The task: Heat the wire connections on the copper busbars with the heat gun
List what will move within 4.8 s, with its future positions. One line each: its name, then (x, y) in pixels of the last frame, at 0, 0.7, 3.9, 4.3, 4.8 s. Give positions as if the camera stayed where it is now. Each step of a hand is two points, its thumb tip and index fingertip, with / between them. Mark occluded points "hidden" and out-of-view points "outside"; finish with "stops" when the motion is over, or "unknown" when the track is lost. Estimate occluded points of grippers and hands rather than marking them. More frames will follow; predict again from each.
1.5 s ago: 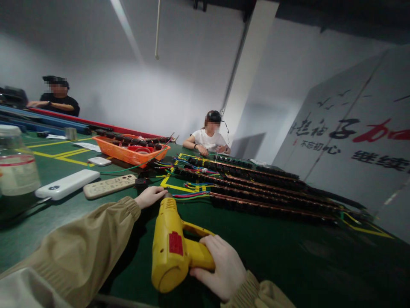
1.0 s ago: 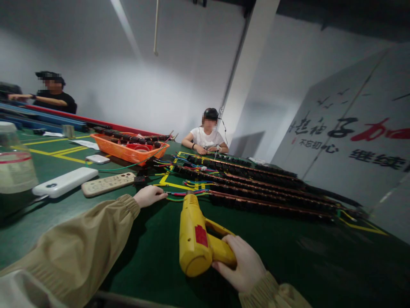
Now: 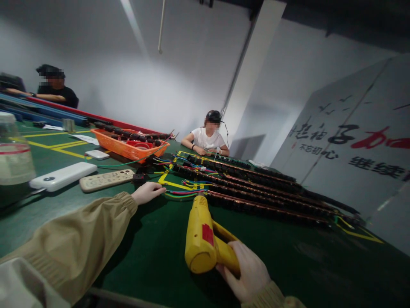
yellow heat gun: (203, 237) (188, 241) hidden hidden hidden
right hand: (220, 262)/(225, 249) (207, 268)/(211, 252) unknown

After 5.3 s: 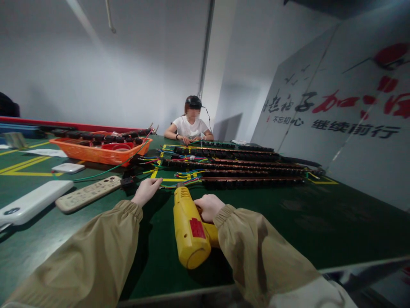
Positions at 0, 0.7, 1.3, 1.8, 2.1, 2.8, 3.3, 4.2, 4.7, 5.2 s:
yellow heat gun: hidden (170, 235) (170, 235) (172, 236) (177, 233) (190, 228) (206, 215) (210, 213) (204, 219) (198, 225)

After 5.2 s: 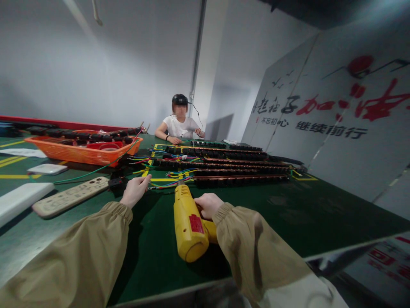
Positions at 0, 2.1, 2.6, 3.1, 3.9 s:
yellow heat gun: (190, 223) hidden hidden (196, 215) (163, 231)

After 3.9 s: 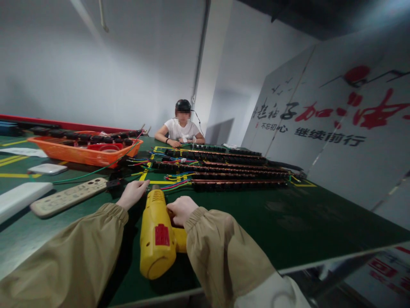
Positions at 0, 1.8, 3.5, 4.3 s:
yellow heat gun: (158, 234) (195, 217) hidden (189, 218)
right hand: (171, 220)/(173, 212) (202, 208)/(205, 202) unknown

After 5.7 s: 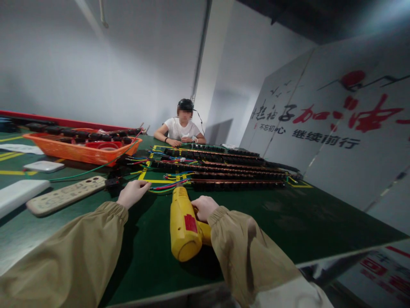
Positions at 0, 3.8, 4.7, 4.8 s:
yellow heat gun: (186, 224) (190, 220) (153, 239) (153, 239)
right hand: (191, 215)/(193, 209) (194, 211)/(194, 202) (161, 221)/(159, 203) (162, 222)/(159, 202)

